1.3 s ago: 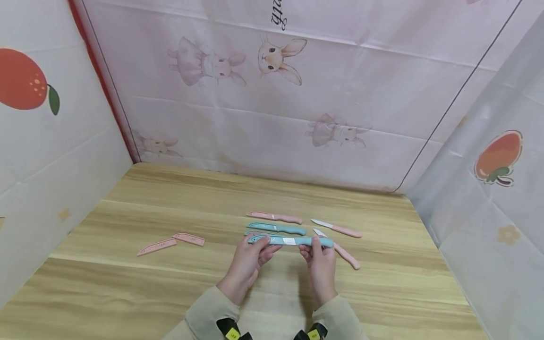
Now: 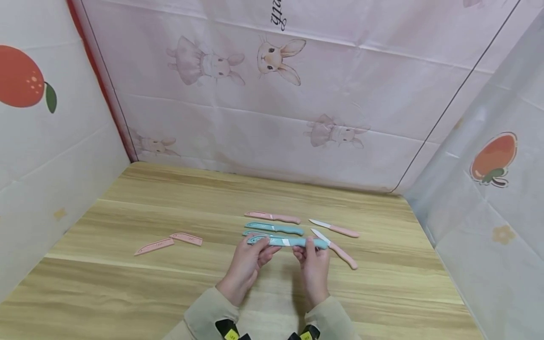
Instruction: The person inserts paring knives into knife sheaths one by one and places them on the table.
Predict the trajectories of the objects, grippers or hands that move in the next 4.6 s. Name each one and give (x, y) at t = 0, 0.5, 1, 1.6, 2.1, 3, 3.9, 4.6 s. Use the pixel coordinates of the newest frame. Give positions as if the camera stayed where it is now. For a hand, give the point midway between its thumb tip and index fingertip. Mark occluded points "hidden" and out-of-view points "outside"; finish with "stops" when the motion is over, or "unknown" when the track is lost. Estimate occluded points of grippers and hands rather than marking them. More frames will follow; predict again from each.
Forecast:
blue paring knife: (298, 243) (298, 241) (289, 248) (282, 252) stops
blue knife sheath: (266, 241) (269, 244) (263, 250) (260, 249) (273, 255) stops
pink paring knife: (334, 247) (334, 247) (334, 247) (334, 247) (335, 247) (335, 249) (337, 230) (313, 234)
pink knife sheath: (155, 246) (155, 246) (155, 246) (155, 246) (161, 241) (173, 230) (258, 229) (262, 231)
left hand: (264, 235) (273, 238) (264, 248) (251, 247) unknown
right hand: (303, 237) (303, 236) (296, 247) (293, 255) (336, 246) (338, 259) (348, 229) (324, 228)

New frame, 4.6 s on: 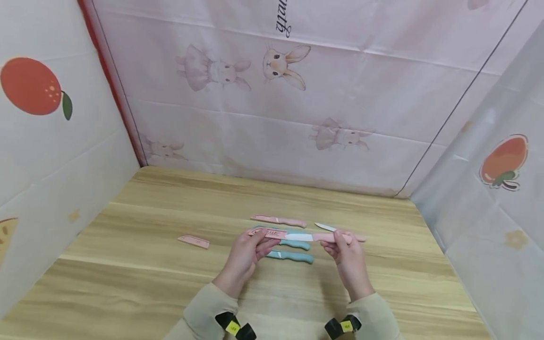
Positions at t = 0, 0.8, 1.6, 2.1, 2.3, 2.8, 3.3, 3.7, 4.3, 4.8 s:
pink paring knife: (319, 237) (310, 241) (304, 242) (304, 243) (302, 243) (298, 244) (301, 250) (292, 266) (288, 270) (290, 271)
pink knife sheath: (268, 233) (269, 238) (270, 239) (271, 240) (271, 240) (270, 242) (276, 253) (270, 263) (267, 269) (265, 268)
left hand: (265, 229) (266, 233) (265, 234) (266, 235) (268, 235) (268, 236) (272, 252) (261, 263) (258, 264) (250, 260)
right hand: (329, 232) (317, 236) (312, 237) (312, 238) (311, 239) (308, 239) (308, 245) (302, 267) (298, 273) (301, 272)

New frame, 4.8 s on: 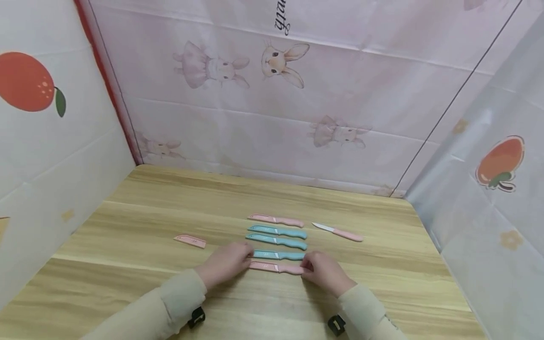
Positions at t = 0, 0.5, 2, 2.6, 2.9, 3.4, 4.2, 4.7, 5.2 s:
pink paring knife: (337, 231) (337, 231) (351, 222) (321, 233) (307, 238) (304, 242) (299, 242) (298, 241) (294, 241)
pink knife sheath: (190, 241) (193, 240) (203, 222) (245, 232) (252, 235) (254, 237) stops
left hand: (246, 258) (190, 237) (208, 222) (245, 228) (252, 229) (254, 231) stops
right hand: (297, 271) (334, 239) (354, 224) (334, 227) (319, 234) (313, 237) (310, 239) (307, 238) (304, 239)

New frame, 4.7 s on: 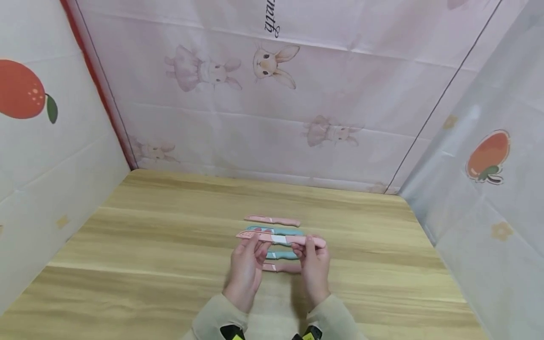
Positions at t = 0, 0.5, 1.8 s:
pink knife sheath: (254, 236) (253, 236) (265, 244)

